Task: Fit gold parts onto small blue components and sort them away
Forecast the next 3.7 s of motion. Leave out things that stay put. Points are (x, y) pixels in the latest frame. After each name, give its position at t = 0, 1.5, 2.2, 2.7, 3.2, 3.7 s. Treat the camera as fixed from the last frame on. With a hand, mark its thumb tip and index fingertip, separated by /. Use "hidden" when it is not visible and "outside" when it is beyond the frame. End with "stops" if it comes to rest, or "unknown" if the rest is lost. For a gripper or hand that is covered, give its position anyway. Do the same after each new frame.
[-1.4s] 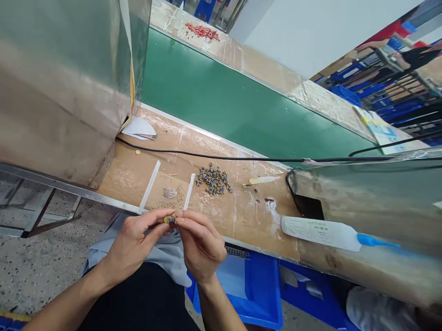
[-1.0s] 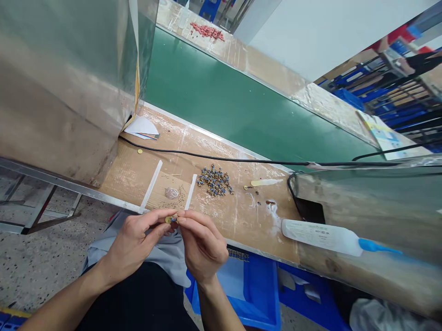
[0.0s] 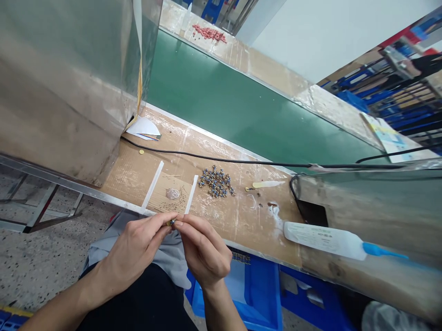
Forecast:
small gold disc: (168, 223) hidden (179, 225) (179, 223) (179, 226) (178, 228)
small blue metal component: (173, 223) (174, 229) (182, 229) (182, 228) (182, 231) (180, 232)
left hand: (170, 226)/(184, 215) (168, 230)/(178, 230) (175, 227)/(182, 227) (174, 228)/(179, 233) (172, 230)/(175, 237) (171, 229)/(174, 238)
right hand: (181, 229)/(176, 224) (178, 241)/(173, 238) (186, 236)/(186, 236) (186, 237)/(187, 236) (183, 243)/(184, 243) (187, 244)/(186, 242)

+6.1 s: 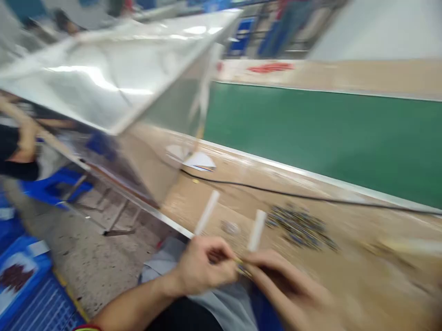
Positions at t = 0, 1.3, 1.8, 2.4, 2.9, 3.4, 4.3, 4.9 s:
small gold disc: (238, 262) (265, 260) hidden hidden hidden hidden hidden hidden
small blue metal component: (244, 269) (262, 258) hidden hidden hidden hidden hidden hidden
left hand: (256, 277)/(238, 271) (270, 266)/(259, 276) unknown
right hand: (238, 252)/(231, 249) (278, 262)/(265, 256) unknown

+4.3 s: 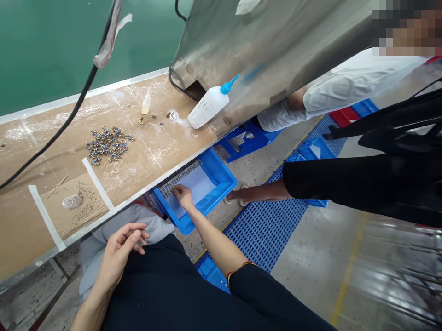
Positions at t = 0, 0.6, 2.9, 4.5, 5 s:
small gold disc: hidden hidden hidden (45, 252) (69, 232)
left hand: (141, 229)/(147, 227) (141, 232)/(147, 230) outside (33, 262)/(61, 236) (69, 234)/(73, 224)

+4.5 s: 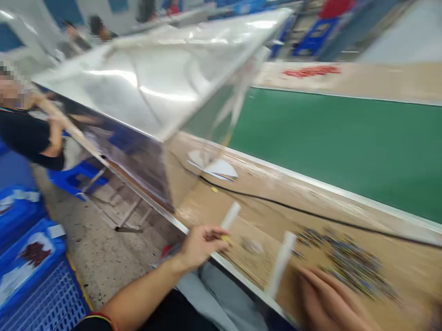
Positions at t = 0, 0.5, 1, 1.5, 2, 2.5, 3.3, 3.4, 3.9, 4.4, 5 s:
small gold disc: (225, 238) (233, 242) (233, 243) (234, 243) (234, 243) (234, 244) (234, 243) (234, 243) (233, 242) (237, 251) (246, 262)
small blue metal component: hidden hidden (275, 250) (262, 245) (260, 244) (262, 246) (268, 246) (267, 246) (266, 246) (275, 257) (255, 265)
left hand: (235, 245)/(228, 237) (238, 247)/(235, 239) (236, 246)/(237, 239) (237, 248)/(241, 239) (237, 248)/(243, 240) (237, 247)/(242, 240) (237, 247)/(242, 241) (238, 247)/(242, 240) (237, 248)/(242, 240) (239, 253)/(245, 246) (247, 268)/(262, 261)
right hand: (290, 265)/(285, 259) (309, 275)/(296, 268) (287, 258)/(278, 253) (275, 253)/(262, 244) (273, 252)/(258, 242) (274, 254)/(260, 245) (280, 253)/(269, 246) (278, 252)/(268, 245) (278, 252)/(267, 246) (284, 264)/(278, 258) (265, 274)/(261, 265)

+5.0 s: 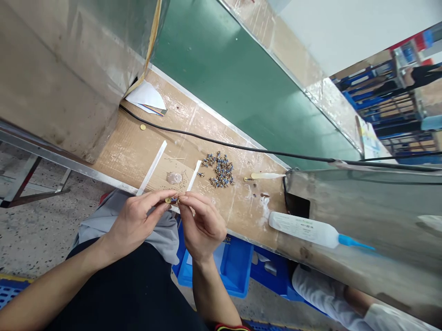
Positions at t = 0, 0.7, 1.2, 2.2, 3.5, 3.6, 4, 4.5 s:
small gold disc: (168, 200) (168, 202) (169, 202) (170, 211) (181, 223) (183, 222) hidden hidden
small blue metal component: (175, 200) (174, 202) (173, 203) (171, 209) (179, 219) (181, 219) hidden hidden
left hand: (168, 204)/(181, 194) (167, 205)/(183, 194) (167, 205)/(178, 188) (163, 206)/(175, 203) (173, 214)/(183, 217) (174, 214)/(184, 217) (193, 218)/(191, 211) (197, 226)/(189, 209)
right hand: (182, 203)/(180, 200) (181, 204)/(178, 202) (182, 210)/(175, 205) (175, 221)/(173, 218) (183, 214)/(184, 215) (183, 214)/(184, 215) (190, 224)/(192, 222) (217, 232)/(212, 232)

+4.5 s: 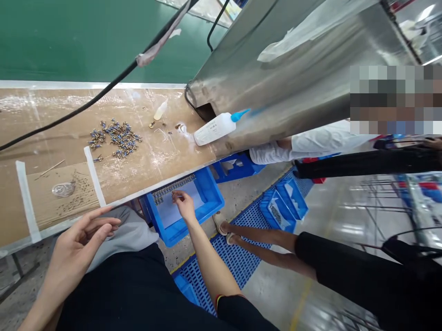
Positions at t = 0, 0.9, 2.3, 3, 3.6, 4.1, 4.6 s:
small gold disc: hidden hidden hidden hidden (29, 253) (38, 220) (37, 226)
small blue metal component: (99, 158) (99, 158) (110, 171) (110, 169) (104, 168) (86, 185) (67, 194)
left hand: (111, 224)/(110, 208) (99, 229)/(101, 218) outside unknown
right hand: (172, 191)/(172, 193) (173, 191)/(174, 198) (109, 174)/(111, 173) (112, 168)/(110, 171) (105, 172)/(104, 169) (89, 187)/(86, 185) (75, 193)/(61, 197)

